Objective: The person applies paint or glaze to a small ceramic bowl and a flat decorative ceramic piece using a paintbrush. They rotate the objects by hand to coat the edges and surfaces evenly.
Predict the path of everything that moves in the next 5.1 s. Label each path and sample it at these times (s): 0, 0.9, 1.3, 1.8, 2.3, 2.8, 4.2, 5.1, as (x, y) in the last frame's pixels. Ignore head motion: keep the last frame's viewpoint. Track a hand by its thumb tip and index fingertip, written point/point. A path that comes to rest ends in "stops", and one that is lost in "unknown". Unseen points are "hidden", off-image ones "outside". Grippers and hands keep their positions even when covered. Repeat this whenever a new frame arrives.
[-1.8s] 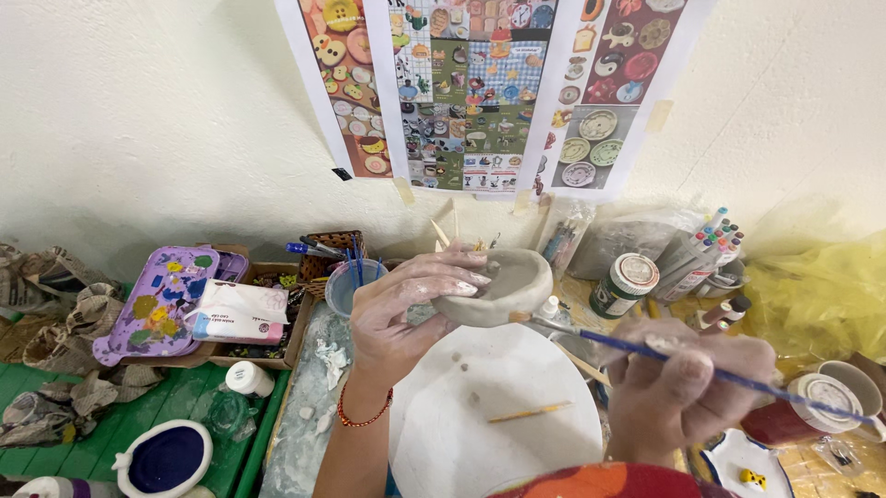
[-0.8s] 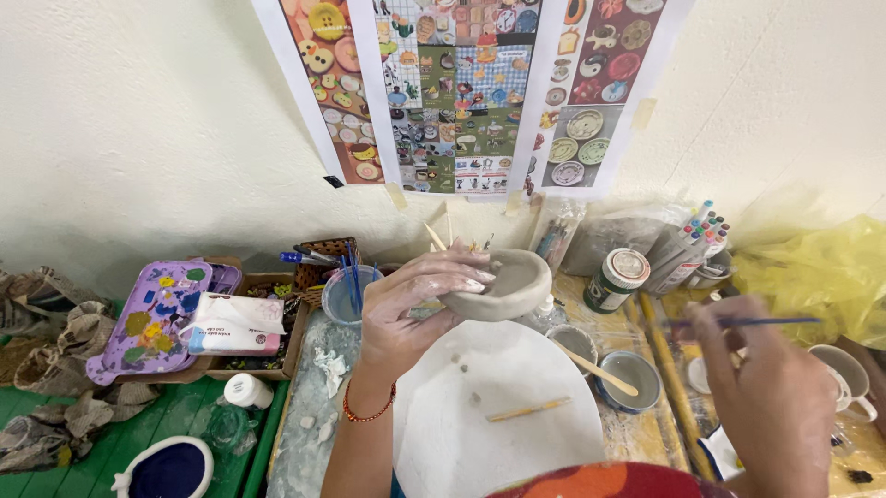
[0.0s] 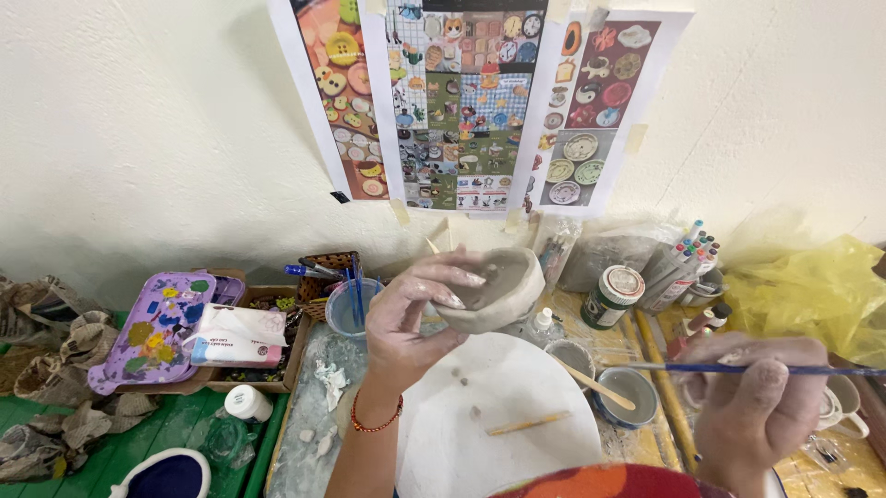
small gray clay bowl: (489, 290) (500, 306) (500, 304) (494, 295) stops
long blue-handled paintbrush: (748, 369) (632, 295) (602, 306) (692, 393) (663, 382) (646, 390) (703, 348) (716, 353)
left hand: (477, 332)/(452, 301) (477, 340)/(455, 308) (492, 333)/(491, 297) (494, 319)/(495, 296) (488, 318)/(490, 298) (485, 318)/(490, 297) (487, 323)/(485, 296) (480, 323)/(485, 293)
right hand: (769, 358)/(742, 356) (539, 347)/(612, 326) (525, 323)/(585, 329) (732, 401)/(652, 368) (621, 363)/(638, 348) (610, 374)/(637, 356) (666, 322)/(680, 335) (704, 354)/(683, 342)

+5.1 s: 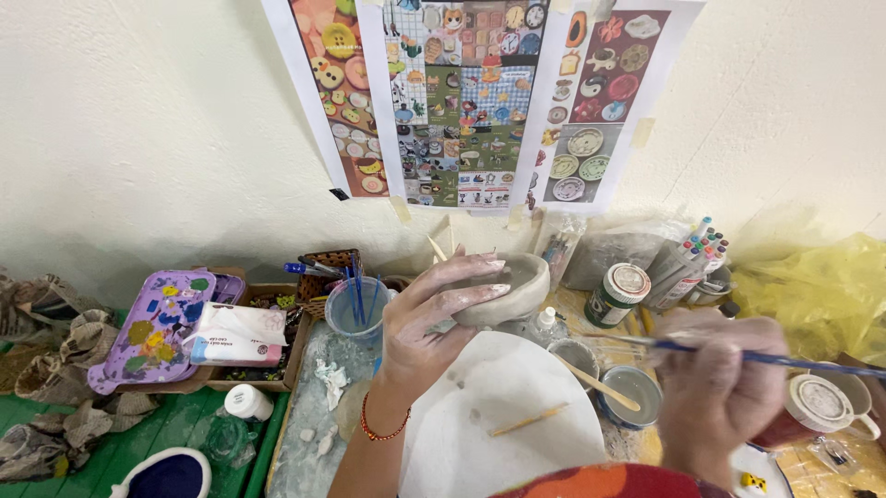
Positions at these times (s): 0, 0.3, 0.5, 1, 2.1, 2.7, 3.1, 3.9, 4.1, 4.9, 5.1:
small gray clay bowl: (494, 289) (487, 287) (485, 284) (483, 282) (485, 288) (479, 282) (478, 285) (481, 286) (488, 287) (477, 283) (477, 284)
long blue-handled paintbrush: (734, 354) (693, 341) (634, 392) (632, 385) (608, 389) (552, 405) (568, 399) (677, 368) (557, 403) (545, 406) (586, 388)
left hand: (486, 318)/(493, 289) (484, 316)/(485, 287) (488, 313)/(490, 285) (486, 311)/(482, 289) (489, 318)/(484, 288) (481, 310)/(476, 284) (478, 313)/(473, 286) (473, 317)/(478, 283) (480, 322)/(486, 283) (471, 314)/(488, 272) (475, 317)/(486, 275)
right hand: (722, 355)/(698, 340) (650, 321)/(637, 312) (609, 375)/(603, 344) (613, 365)/(606, 342) (586, 371)/(583, 350) (568, 389)/(569, 369) (568, 391)/(568, 365) (639, 330)/(635, 320) (557, 378)/(551, 371) (529, 373)/(537, 374) (569, 349)/(565, 348)

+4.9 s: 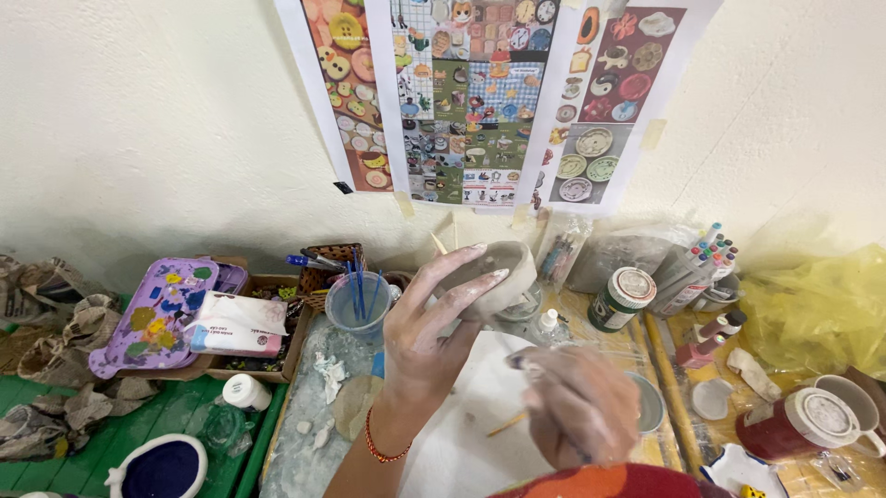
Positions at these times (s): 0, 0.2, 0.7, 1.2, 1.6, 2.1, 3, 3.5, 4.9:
small gray clay bowl: (483, 281) (483, 282) (493, 288) (492, 284) (490, 279) (490, 280) (494, 283) (497, 293) (516, 301)
long blue-handled paintbrush: (551, 408) (593, 391) (631, 391) (544, 406) (611, 415) (667, 376) (620, 401) (688, 348) (664, 342)
left hand: (476, 312)/(495, 270) (480, 315)/(493, 274) (489, 317)/(488, 279) (485, 321)/(485, 277) (494, 312)/(501, 282) (481, 313)/(503, 283) (494, 316)/(511, 289) (497, 322)/(501, 295) (492, 322)/(494, 294)
right hand: (535, 374)/(544, 375) (576, 351)/(572, 349) (604, 364)/(601, 347) (543, 399)/(529, 365) (608, 396)/(605, 375) (623, 334)/(627, 325) (592, 379)/(590, 355) (644, 296)/(640, 297) (620, 352)/(629, 338)

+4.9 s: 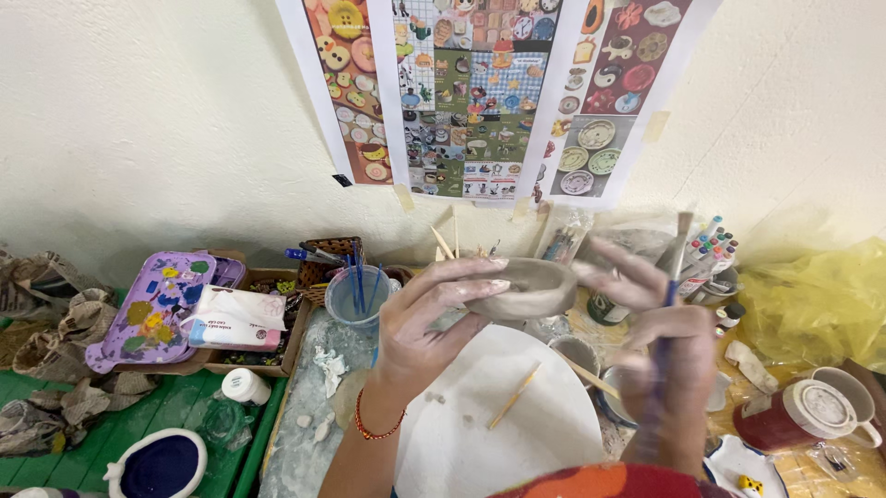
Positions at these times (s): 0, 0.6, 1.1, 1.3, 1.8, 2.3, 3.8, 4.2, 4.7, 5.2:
small gray clay bowl: (516, 290) (505, 285) (509, 306) (518, 310) (514, 295) (501, 285) (491, 274) (489, 270) stops
long blue-handled paintbrush: (664, 329) (689, 365) (659, 331) (659, 330) (641, 335) (769, 334) (619, 395) (601, 390) (597, 371) (601, 380)
left hand: (492, 312)/(495, 283) (478, 318)/(456, 294) (486, 334)/(455, 300) (493, 334)/(463, 293) (509, 314)/(505, 285) (497, 303)/(488, 283) (479, 304)/(485, 273) (476, 301)/(479, 270) (476, 303)/(478, 267) (479, 303)/(480, 262)
right hand: (621, 339)/(630, 326) (698, 376)/(700, 333) (558, 333)/(632, 322) (563, 328)/(632, 325) (546, 316)/(611, 329) (715, 308)/(677, 300) (597, 374)/(602, 354) (577, 360)/(578, 367) (585, 359)/(598, 357) (581, 354)/(584, 359)

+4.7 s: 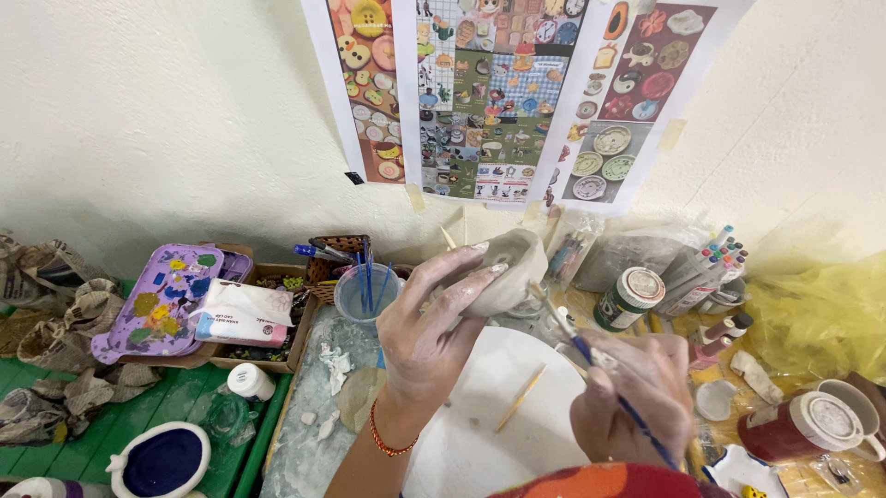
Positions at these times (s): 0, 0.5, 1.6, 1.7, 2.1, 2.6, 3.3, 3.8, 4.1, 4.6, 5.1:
small gray clay bowl: (494, 273) (495, 274) (495, 274) (496, 275) (496, 275) (511, 289) stops
long blue-handled paintbrush: (606, 379) (611, 388) (648, 392) (633, 397) (639, 412) (676, 380) (679, 398) (732, 393) (682, 413) (737, 387) (690, 370)
left hand: (485, 306)/(489, 271) (487, 307)/(491, 266) (496, 305)/(507, 284) (495, 305)/(508, 287) (492, 308)/(509, 291) (510, 319)/(521, 304) (496, 315)/(510, 286) (492, 320)/(509, 291) (501, 326)/(516, 293) (513, 320)/(519, 292) (510, 318)/(518, 290)
right hand: (595, 367)/(608, 366) (590, 361)/(594, 367) (611, 365)/(610, 349) (605, 369)/(607, 357) (618, 371)/(593, 354) (653, 360)/(644, 350) (648, 363)/(657, 352) (688, 343)/(683, 342) (622, 378)/(620, 365) (684, 348)/(655, 336) (644, 356)/(652, 343)

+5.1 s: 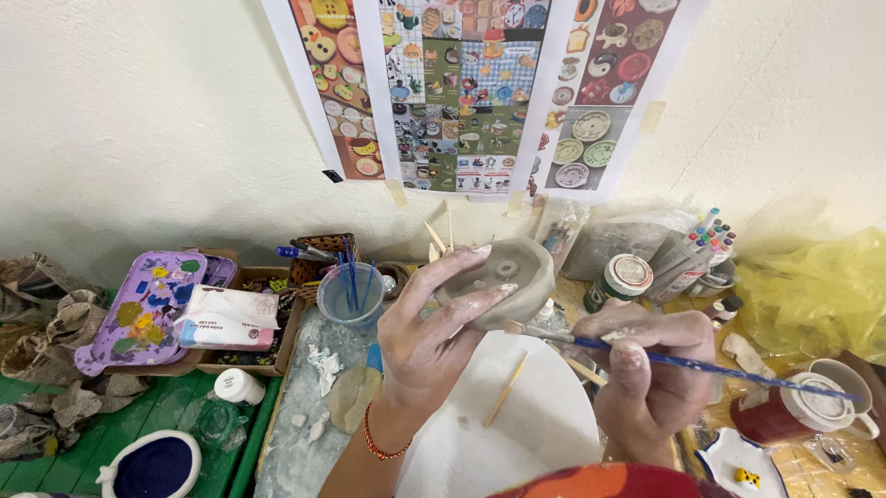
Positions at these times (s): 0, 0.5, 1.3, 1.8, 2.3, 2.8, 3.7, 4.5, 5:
long blue-handled paintbrush: (678, 361) (715, 368) (709, 370) (737, 357) (697, 335) (701, 369) (719, 355) (708, 350) (715, 335)
left hand: (497, 314)/(502, 285) (501, 318)/(505, 289) (486, 313)/(510, 298) (495, 316)/(512, 304) (511, 324)/(518, 320) (505, 318)/(515, 314) (477, 309)/(493, 286) (483, 313)/(489, 283) (473, 310)/(490, 276)
right hand: (631, 349)/(640, 335) (656, 339)/(664, 328) (661, 368)/(669, 341) (710, 350)/(721, 324) (653, 332)/(649, 325) (668, 369)/(662, 344) (665, 320)/(670, 317) (668, 325)/(673, 319) (660, 306)/(661, 303)

